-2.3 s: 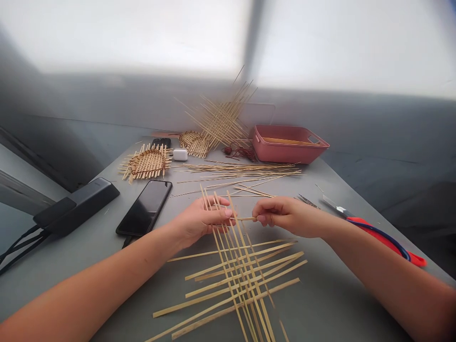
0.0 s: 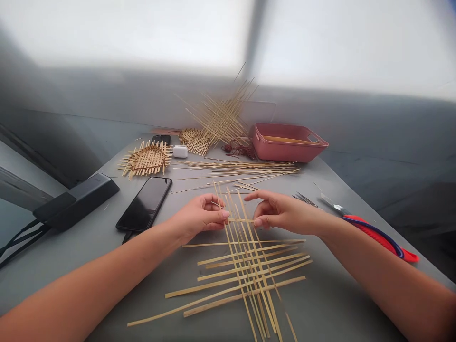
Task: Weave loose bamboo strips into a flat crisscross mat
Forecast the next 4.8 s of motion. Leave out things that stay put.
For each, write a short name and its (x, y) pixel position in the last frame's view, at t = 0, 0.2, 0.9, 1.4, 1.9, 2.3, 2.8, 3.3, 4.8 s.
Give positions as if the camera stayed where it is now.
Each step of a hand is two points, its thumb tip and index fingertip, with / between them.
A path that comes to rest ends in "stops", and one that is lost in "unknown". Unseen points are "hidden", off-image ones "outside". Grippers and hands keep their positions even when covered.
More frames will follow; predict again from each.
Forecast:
crisscross bamboo mat in progress: (249, 268) (250, 268) (251, 273) (244, 256) (243, 252) (242, 252) (243, 251) (242, 251) (246, 251)
left hand: (236, 213)/(223, 209) (236, 214)/(223, 209) (238, 216)/(226, 210) (231, 249)/(227, 231) (231, 251)/(229, 237) (230, 251)/(228, 239) (231, 248)/(235, 239) (231, 243)/(234, 238) (241, 255)/(238, 253)
right hand: (254, 222)/(245, 207) (260, 222)/(263, 226) (266, 223)/(262, 224) (259, 217)/(259, 218) (261, 233)/(265, 244) (260, 234)/(263, 244) (249, 244)/(241, 238) (249, 243)/(247, 242) (257, 256)/(263, 247)

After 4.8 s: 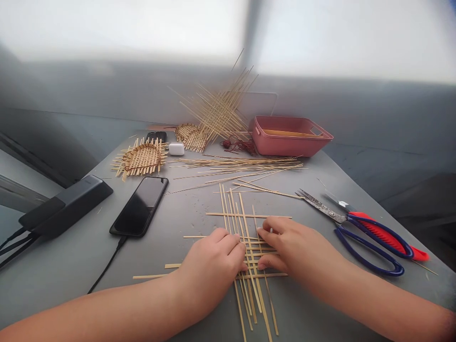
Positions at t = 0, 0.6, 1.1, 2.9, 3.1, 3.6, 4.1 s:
left hand: (242, 260)/(239, 258) (247, 262)/(239, 253) (246, 260)/(239, 258) (243, 273)/(241, 244) (244, 273)/(242, 246) (244, 273)/(243, 246) (241, 262)/(239, 247)
right hand: (259, 260)/(265, 251) (269, 290)/(254, 234) (262, 289)/(245, 235) (266, 241)/(269, 254) (266, 242)/(268, 256) (253, 250)/(250, 248) (262, 223)/(258, 223)

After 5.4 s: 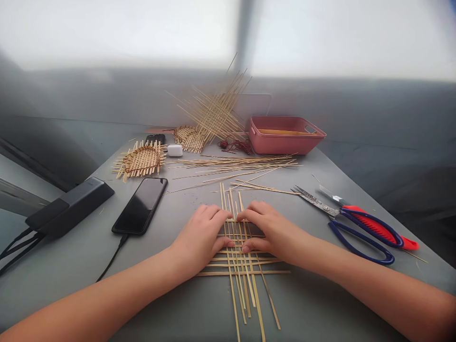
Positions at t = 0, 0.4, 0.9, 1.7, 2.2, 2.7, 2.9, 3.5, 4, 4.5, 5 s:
thin bamboo strip: (245, 220) (246, 225) (246, 229) (245, 229) (246, 230) (248, 229) (248, 229) (246, 234) stops
left hand: (230, 241)/(232, 221) (231, 240)/(234, 226) (231, 240)/(235, 230) (226, 237)/(230, 243) (228, 248)/(226, 250) (236, 268)/(231, 250) (237, 268)/(232, 248) (242, 281)/(240, 279) (247, 297)/(241, 290) (242, 280)/(239, 288) (242, 287)/(244, 288)
right hand: (240, 252)/(237, 225) (241, 248)/(242, 231) (241, 248)/(243, 235) (246, 244)/(241, 228) (253, 245)/(250, 250) (255, 285)/(250, 288) (254, 280)/(252, 289) (253, 285)/(246, 287) (254, 279)/(254, 291) (253, 279)/(255, 290) (256, 283)/(254, 292)

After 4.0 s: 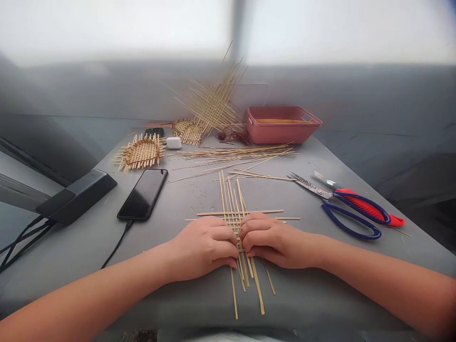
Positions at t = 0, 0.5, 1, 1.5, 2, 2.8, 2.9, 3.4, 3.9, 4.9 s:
crisscross bamboo mat in progress: (237, 237) (237, 237) (238, 237) (238, 235) (243, 233) (236, 234) (235, 233) (229, 230) (222, 229) (222, 237)
thin bamboo strip: (241, 213) (241, 213) (241, 213) (241, 213) (241, 213) (240, 211) (238, 211) (230, 209) (220, 209) (226, 214)
thin bamboo strip: (261, 176) (261, 176) (261, 176) (261, 176) (261, 175) (259, 144) (262, 133) (263, 138) (277, 132) (267, 188)
left hand: (242, 264)/(238, 260) (239, 251)/(236, 259) (238, 256)/(240, 259) (239, 261)/(232, 263) (247, 255)/(242, 251) (222, 214)/(214, 205) (222, 210)/(217, 203) (223, 203)/(226, 202) (224, 194)/(220, 186) (230, 192)/(224, 195)
right hand: (249, 251)/(249, 260) (248, 250)/(250, 259) (250, 253)/(249, 261) (257, 269)/(262, 275) (257, 172)/(255, 177) (256, 143)/(256, 145) (257, 133)/(258, 125) (255, 147)/(251, 146) (270, 138)/(267, 124) (245, 188)/(244, 194)

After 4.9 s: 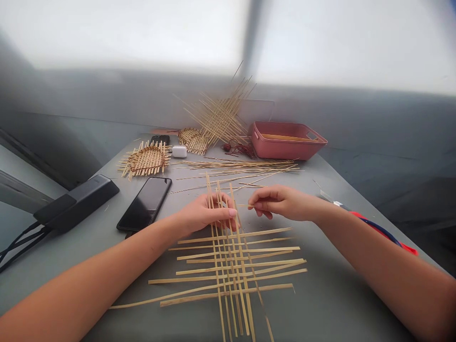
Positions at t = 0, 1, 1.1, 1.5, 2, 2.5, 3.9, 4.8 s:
crisscross bamboo mat in progress: (229, 262) (231, 265) (230, 265) (231, 262) (233, 262) (235, 262) (238, 266) (239, 265)
thin bamboo strip: (274, 207) (268, 212) (270, 210) (270, 208) (265, 212) (260, 212) (258, 214) (257, 214)
left hand: (239, 211)/(231, 214) (243, 214)/(233, 214) (241, 214)/(234, 213) (236, 214)/(228, 211) (237, 212)/(231, 209) (233, 199)/(231, 206) (236, 209)/(228, 210) (232, 201)/(230, 206)
right hand: (253, 207)/(251, 212) (248, 210)/(244, 217) (251, 209)/(248, 215) (256, 210)/(254, 216) (253, 213)/(251, 217) (249, 212)/(249, 216) (247, 216)/(244, 206) (251, 219)/(254, 219)

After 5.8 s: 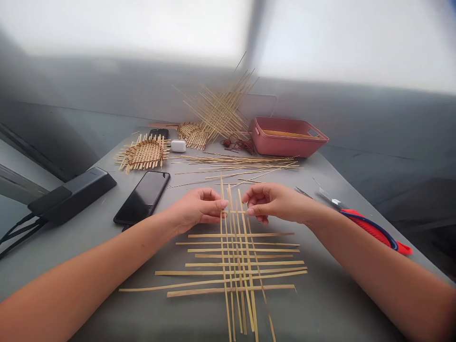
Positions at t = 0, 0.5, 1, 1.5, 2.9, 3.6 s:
crisscross bamboo mat in progress: (238, 262) (238, 260) (231, 248) (237, 257) (239, 249) (239, 250)
thin bamboo strip: (241, 236) (240, 234) (234, 226) (240, 232) stops
thin bamboo strip: (254, 212) (252, 211) (245, 203) (242, 209) (241, 215) (241, 222)
left hand: (234, 203)/(219, 204) (234, 202)/(219, 203) (227, 201)/(213, 198) (228, 200)/(217, 197) (230, 225)/(229, 217) (230, 226)/(228, 224)
right hand: (245, 214)/(244, 206) (256, 212)/(265, 216) (259, 211)/(266, 215) (253, 215)/(258, 220) (238, 227)/(240, 219) (238, 229)/(241, 225)

